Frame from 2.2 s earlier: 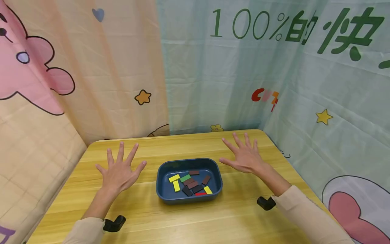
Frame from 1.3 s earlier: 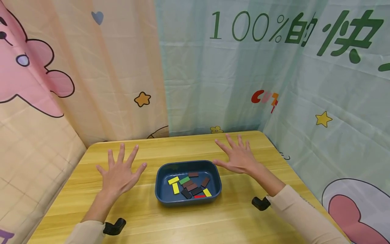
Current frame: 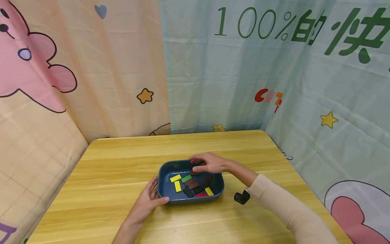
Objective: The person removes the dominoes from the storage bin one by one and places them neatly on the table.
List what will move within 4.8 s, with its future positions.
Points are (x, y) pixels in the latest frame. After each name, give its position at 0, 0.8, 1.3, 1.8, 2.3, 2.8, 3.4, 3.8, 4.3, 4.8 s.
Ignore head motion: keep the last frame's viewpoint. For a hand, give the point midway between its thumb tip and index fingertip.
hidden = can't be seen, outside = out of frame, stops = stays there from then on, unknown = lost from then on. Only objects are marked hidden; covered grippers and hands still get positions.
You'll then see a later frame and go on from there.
brown domino: (195, 174) (195, 172) (194, 173) (192, 173) (193, 171) (201, 162) (218, 158) (225, 161) (225, 164) (225, 165)
right hand: (188, 165) (189, 174) (190, 177) (190, 177) (190, 174) (199, 166) (216, 157) (223, 161) (223, 164) (223, 164)

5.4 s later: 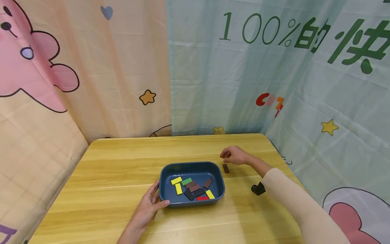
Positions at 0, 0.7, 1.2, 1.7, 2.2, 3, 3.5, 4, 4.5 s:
brown domino: (208, 184) (208, 184) (208, 184) (206, 183) (204, 182) (201, 170) (211, 161) (224, 158) (233, 164)
right hand: (222, 160) (205, 166) (202, 179) (203, 186) (205, 186) (201, 172) (212, 163) (223, 159) (232, 164)

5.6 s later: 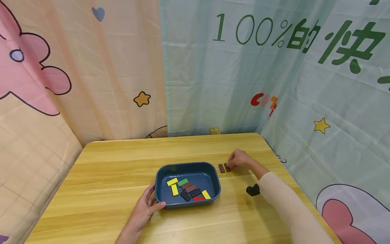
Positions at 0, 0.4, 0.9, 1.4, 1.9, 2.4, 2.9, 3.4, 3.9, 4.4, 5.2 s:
yellow domino: (206, 195) (206, 195) (206, 195) (206, 195) (206, 196) (205, 193) (204, 191) (203, 179) (217, 156) (234, 164) (233, 167)
right hand: (228, 166) (222, 163) (206, 169) (199, 184) (201, 194) (201, 192) (201, 192) (200, 180) (215, 160) (231, 163) (230, 165)

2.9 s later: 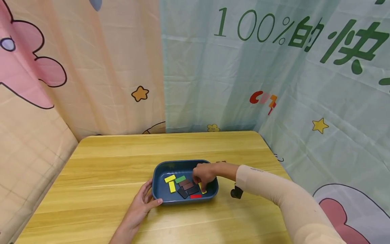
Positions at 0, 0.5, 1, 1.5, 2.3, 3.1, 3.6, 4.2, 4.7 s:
yellow domino: (202, 188) (201, 177) (216, 154) (232, 162) stops
right hand: (198, 189) (198, 178) (214, 158) (229, 161) (228, 163) (219, 156) (198, 169) (189, 190) (189, 194)

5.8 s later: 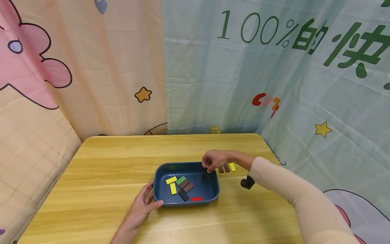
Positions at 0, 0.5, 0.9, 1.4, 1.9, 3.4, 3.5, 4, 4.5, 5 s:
black domino: (206, 169) (220, 160) (238, 160) (239, 167) stops
right hand: (206, 171) (221, 162) (236, 161) (239, 167) (238, 166) (224, 161) (222, 161) (207, 163) (193, 177) (191, 195)

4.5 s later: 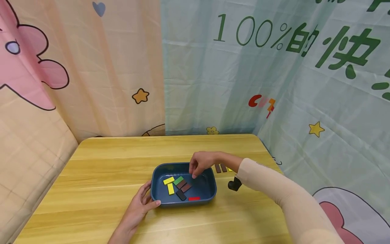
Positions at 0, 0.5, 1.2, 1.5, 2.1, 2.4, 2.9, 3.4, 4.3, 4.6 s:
red domino: (194, 199) (194, 199) (191, 193) (191, 189) (200, 183) (204, 175) (217, 166) (223, 178) stops
right hand: (191, 177) (189, 194) (191, 195) (190, 193) (194, 185) (199, 176) (213, 166) (221, 175) stops

